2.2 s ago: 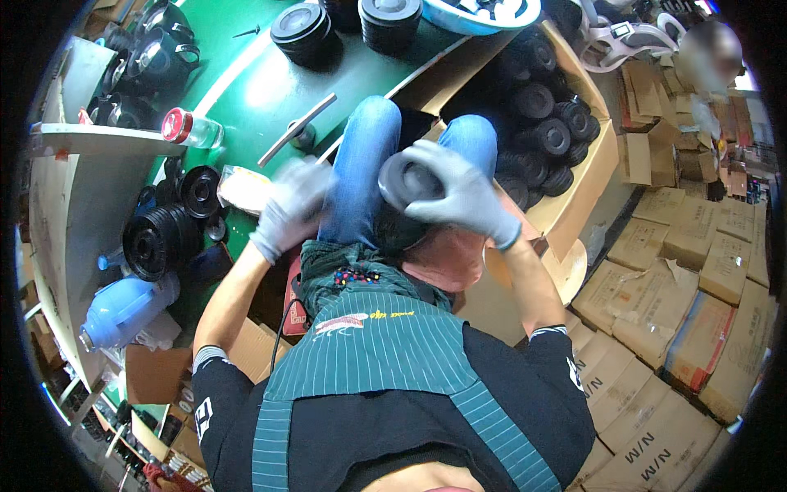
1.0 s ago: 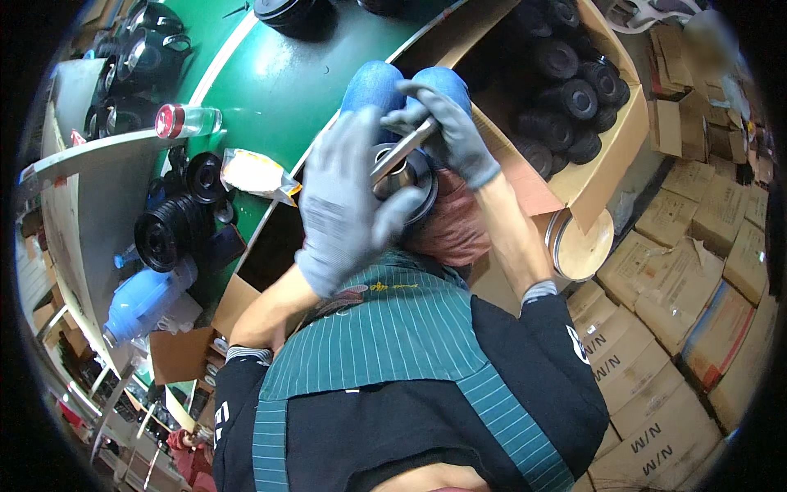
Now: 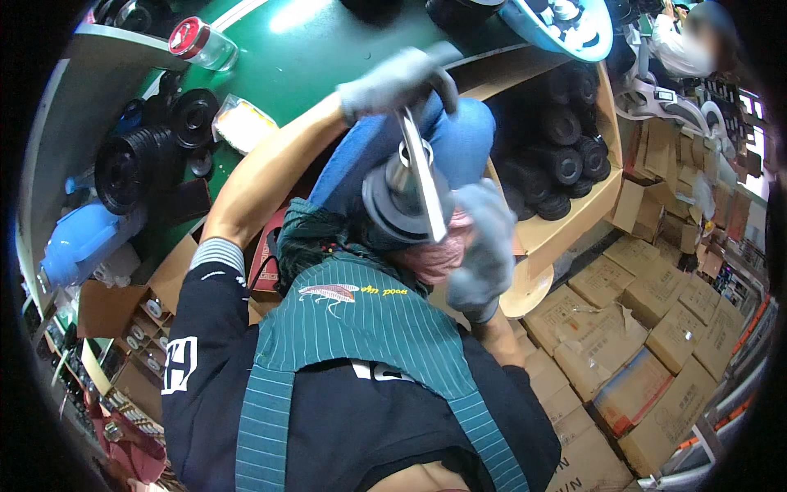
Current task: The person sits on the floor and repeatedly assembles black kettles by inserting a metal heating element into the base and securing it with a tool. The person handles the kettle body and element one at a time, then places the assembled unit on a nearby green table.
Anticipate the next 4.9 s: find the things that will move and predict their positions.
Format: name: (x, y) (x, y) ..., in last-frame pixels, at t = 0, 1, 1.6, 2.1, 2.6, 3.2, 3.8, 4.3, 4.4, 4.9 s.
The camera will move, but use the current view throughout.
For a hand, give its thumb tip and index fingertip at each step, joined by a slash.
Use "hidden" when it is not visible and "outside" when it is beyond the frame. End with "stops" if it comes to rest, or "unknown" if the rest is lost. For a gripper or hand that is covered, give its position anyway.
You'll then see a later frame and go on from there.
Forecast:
metal T-handle socket wrench: (416, 170) hidden (309, 57) stops
black kettle: (393, 212) (337, 37) outside outside stops
black kettle: hidden hidden hidden hidden hidden (333, 128) (308, 120) (326, 117) (332, 116) (350, 135)
round black base cap: hidden outside outside outside outside outside outside (432, 36) (398, 82) (430, 129)
left hand: (443, 60)/(435, 106) (293, 89)/(259, 49) outside unknown
right hand: (430, 263)/(460, 202) (444, 69)/(411, 58) (420, 114)/(378, 113) (419, 110)/(374, 110) outside (388, 210)/(414, 175) outside (426, 81)/(450, 28) (392, 145)/(414, 67) (415, 209)/(433, 121)

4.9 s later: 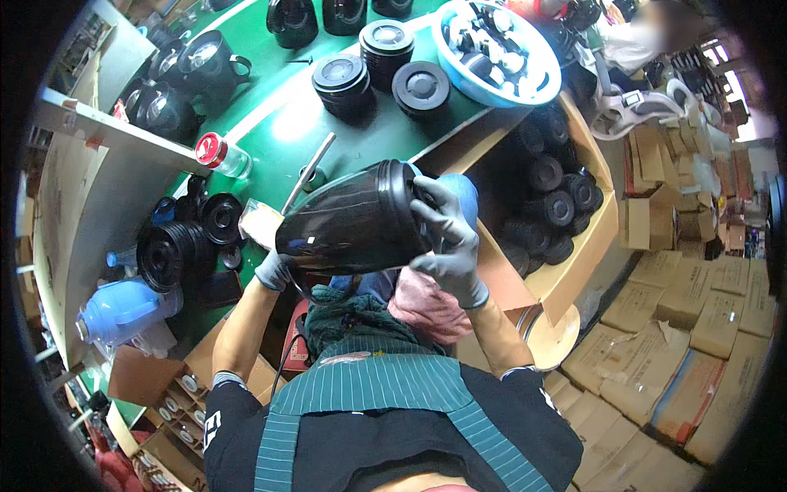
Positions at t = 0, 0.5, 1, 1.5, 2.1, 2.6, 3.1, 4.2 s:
metal T-handle socket wrench: (310, 173) (310, 173) (310, 173) (310, 173) (310, 173) (310, 173) (310, 173) (415, 256)
black kettle: (350, 224) (369, 250) (356, 240) (362, 242) (366, 248) (397, 249) (404, 283) (397, 296)
round black base cap: (408, 209) (433, 232) (431, 231) (442, 235) (445, 245) (473, 235) (412, 261) (406, 279)
left hand: (303, 224)/(322, 216) (315, 261)/(336, 240) (274, 212)/(313, 203) (310, 225)/(320, 205) (312, 235)/(328, 208) (330, 242)/(348, 213) (314, 192)/(301, 167) (394, 235)/(394, 200)
right hand: (406, 273)/(409, 202) (429, 197)/(399, 208) (436, 273)/(434, 176) (444, 242)/(436, 189) (447, 225)/(433, 195) (476, 231)/(455, 193) (418, 293)/(404, 232) (457, 212)/(445, 233)

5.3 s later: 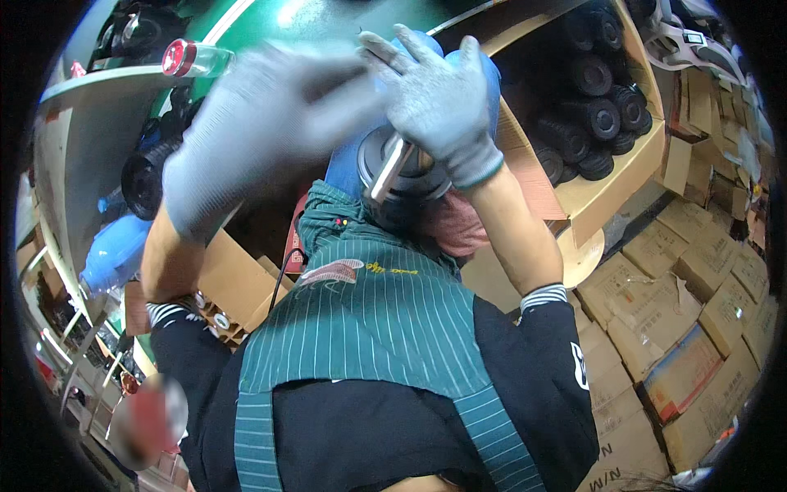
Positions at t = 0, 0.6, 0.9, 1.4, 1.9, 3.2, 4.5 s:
metal T-handle socket wrench: (396, 162) (402, 135) (396, 130) (413, 156) (429, 161) (301, 48) (292, 67)
black kettle: (403, 191) (403, 191) (403, 191) (403, 191) (403, 191) (401, 190) outside
left hand: (371, 109)/(365, 93) (415, 161)/(358, 162) (414, 166)/(358, 166) (399, 127)/(367, 143) (452, 101)/(419, 117) (312, 62)/(303, 46) outside
right hand: (475, 38)/(389, 29) (523, 75)/(470, 44) (437, 50)/(414, 60) (501, 113)/(495, 152) (469, 212)/(482, 239) (417, 227)/(453, 147) (436, 96)/(391, 91)

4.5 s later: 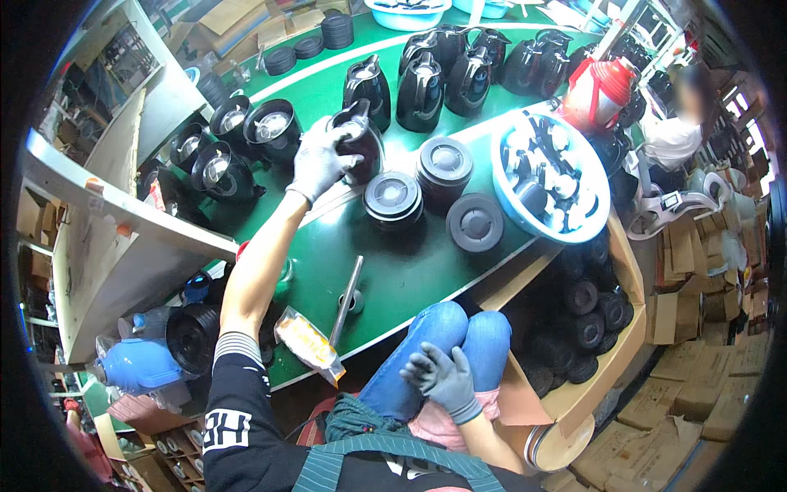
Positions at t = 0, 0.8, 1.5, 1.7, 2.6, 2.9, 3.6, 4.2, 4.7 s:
black kettle: (357, 148) (376, 119) stops
black kettle: (274, 130) (274, 141) (363, 357) (393, 382) (357, 329) (371, 337) (384, 386) (407, 407) (393, 385)
round black base cap: (475, 221) (475, 221) (475, 221) (475, 221) (475, 217) (417, 338) (434, 409) (465, 423) (466, 376)
left hand: (356, 159)/(350, 128) (279, 142)/(284, 124) (351, 371)/(363, 357) (306, 336)/(300, 312) (346, 341)/(363, 331) (352, 342)/(372, 336) (358, 342)/(379, 353) (345, 347)/(382, 352) (313, 336)/(351, 338)
right hand: (456, 347)/(423, 343) (454, 344)/(423, 346) (392, 371)/(391, 355) (419, 406)/(435, 395) (455, 239)/(476, 202) (416, 384)/(419, 318) (426, 458)/(425, 409) (445, 458)/(462, 390) (465, 413)/(480, 372)

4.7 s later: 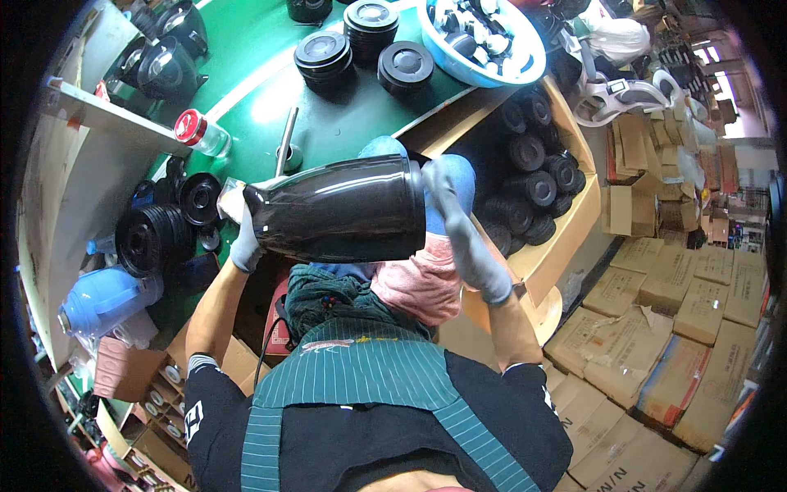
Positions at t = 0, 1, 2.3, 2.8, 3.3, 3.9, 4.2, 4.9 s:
metal T-handle socket wrench: (287, 150) (287, 150) (287, 150) (287, 150) (287, 150) (284, 150) (336, 147) (390, 240)
black kettle: (338, 212) (347, 213) (358, 226) (356, 224) (360, 223) (385, 258) (384, 266) (384, 266)
round black base cap: (417, 205) (435, 201) (432, 217) (436, 215) (446, 217) (391, 238) (388, 256) (388, 256)
left hand: (254, 184)/(293, 183) (297, 203)/(301, 177) (305, 210)/(313, 177) (301, 205)/(309, 173) (309, 206)/(313, 180) (290, 166)/(272, 143) (320, 176)/(328, 143) (371, 217)/(370, 182)
right hand: (421, 233)/(427, 172) (458, 207)/(432, 152) (429, 203)/(418, 178) (431, 191)/(409, 170) (459, 200)/(428, 165) (389, 255)/(383, 202) (478, 203)/(446, 165) (442, 200)/(422, 201)

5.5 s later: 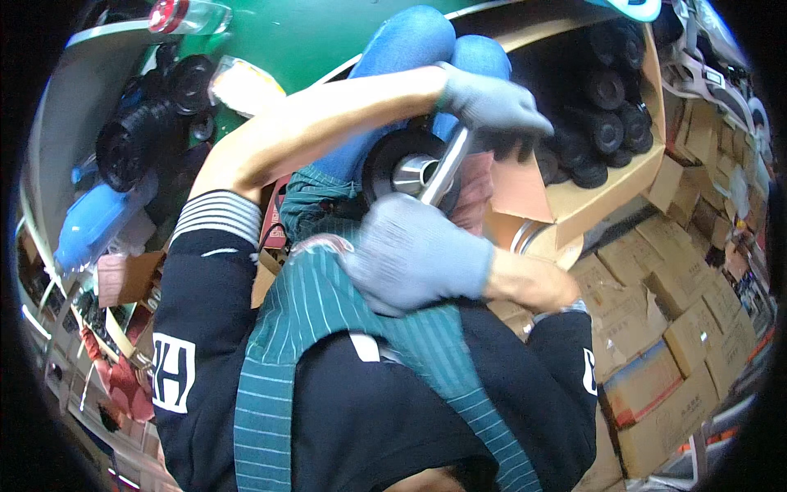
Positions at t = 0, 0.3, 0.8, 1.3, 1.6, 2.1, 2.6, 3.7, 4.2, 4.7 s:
metal T-handle socket wrench: (437, 172) (462, 136) (437, 128) (410, 121) (410, 149) (419, 164) (421, 154) (306, 5) (313, 21) (313, 21)
black kettle: (400, 178) (400, 178) (400, 178) (400, 178) (400, 178) (400, 178) (400, 178) (397, 185) (418, 109) outside
left hand: (546, 138)/(526, 148) (547, 91)/(558, 82) (434, 173)/(403, 160) (424, 172)/(372, 166) (419, 173)/(370, 163) (430, 111)/(401, 115) (474, 83)/(449, 109) (309, 24)/(295, 28) (295, 118)/(277, 79) unknown
right hand: (352, 279)/(386, 266) (365, 243)/(321, 208) (501, 39)/(416, 12) (496, 68)/(437, 38) (489, 74)/(491, 123) (490, 178)/(478, 215) (436, 262)/(467, 245) (392, 213)/(439, 146) (526, 178)/(531, 99) (427, 25)/(349, 27)

